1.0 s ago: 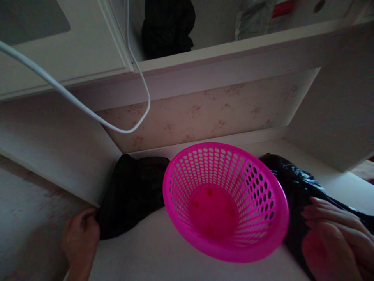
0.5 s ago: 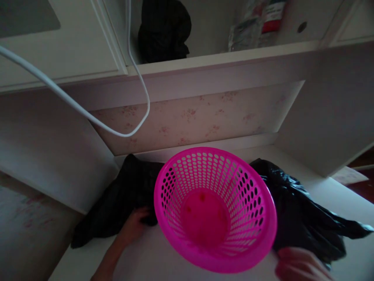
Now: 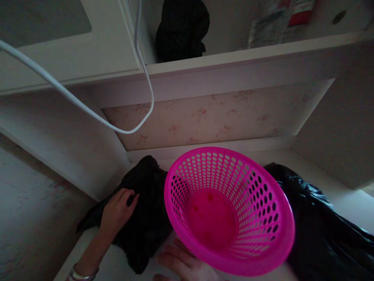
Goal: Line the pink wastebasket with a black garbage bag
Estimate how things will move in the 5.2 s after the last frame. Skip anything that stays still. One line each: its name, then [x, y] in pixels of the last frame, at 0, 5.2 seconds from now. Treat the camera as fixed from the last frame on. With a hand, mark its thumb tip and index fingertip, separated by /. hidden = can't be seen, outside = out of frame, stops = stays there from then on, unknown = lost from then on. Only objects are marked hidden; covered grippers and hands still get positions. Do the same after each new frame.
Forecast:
flat black garbage bag: [137, 212] [148, 224]
left hand: [138, 193]/[136, 193] [149, 188]/[147, 174]

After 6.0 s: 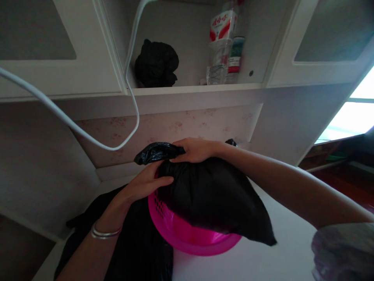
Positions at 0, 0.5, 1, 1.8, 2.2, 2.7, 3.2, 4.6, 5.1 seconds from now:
black garbage bag with trash inside: [210, 194] [202, 196] [191, 192] [192, 201] [192, 205] [192, 193] [192, 201] [201, 212] [194, 210]
left hand: [175, 175]/[176, 157] [177, 168]/[179, 167] [175, 172]/[175, 174] [176, 178]/[173, 186] [178, 194]/[184, 192] [159, 175]/[163, 179] [175, 187]/[178, 181] [150, 246]/[155, 232] [160, 260]/[165, 237]
right hand: [171, 161]/[169, 158] [172, 172]/[166, 148] [221, 197]/[214, 194] [193, 185]/[189, 173] [190, 194]/[191, 190] [213, 174]/[216, 178] [196, 193]/[191, 182] [278, 228]/[277, 234] [238, 205]/[245, 210]

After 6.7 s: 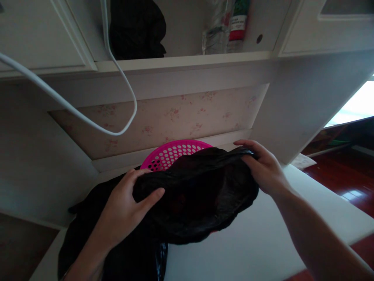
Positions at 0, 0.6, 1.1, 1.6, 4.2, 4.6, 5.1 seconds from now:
pink plastic wastebasket: [174, 154] [174, 154] [174, 154] [174, 154] [212, 221] [210, 215] [210, 215]
black garbage bag with trash inside: [198, 195] [188, 192] [189, 194] [188, 190] [207, 217] [202, 214] [202, 214]
left hand: [156, 183]/[150, 173] [131, 172]/[131, 161] [139, 177]/[137, 174] [137, 168]/[134, 163] unknown
right hand: [234, 154]/[232, 145] [233, 147]/[239, 142] [226, 152]/[224, 150] [220, 144]/[220, 139] [226, 156]/[224, 162] [220, 148]/[217, 153] [215, 151]/[213, 156]

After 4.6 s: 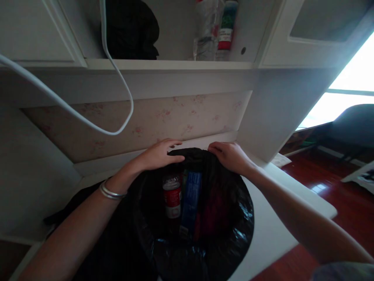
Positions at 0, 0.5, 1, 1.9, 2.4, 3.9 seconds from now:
pink plastic wastebasket: [202, 212] [201, 213] [204, 211] [207, 207] [207, 210] [200, 214]
left hand: [183, 159]/[182, 147] [178, 150]/[172, 155] [163, 156]/[169, 156] [173, 168]/[174, 170] [160, 164]/[164, 167] [139, 195]/[140, 181]
right hand: [210, 148]/[208, 153] [205, 151]/[204, 156] [217, 145]/[214, 149] [216, 158]/[207, 157] [219, 157]/[217, 163] [196, 145]/[193, 149]

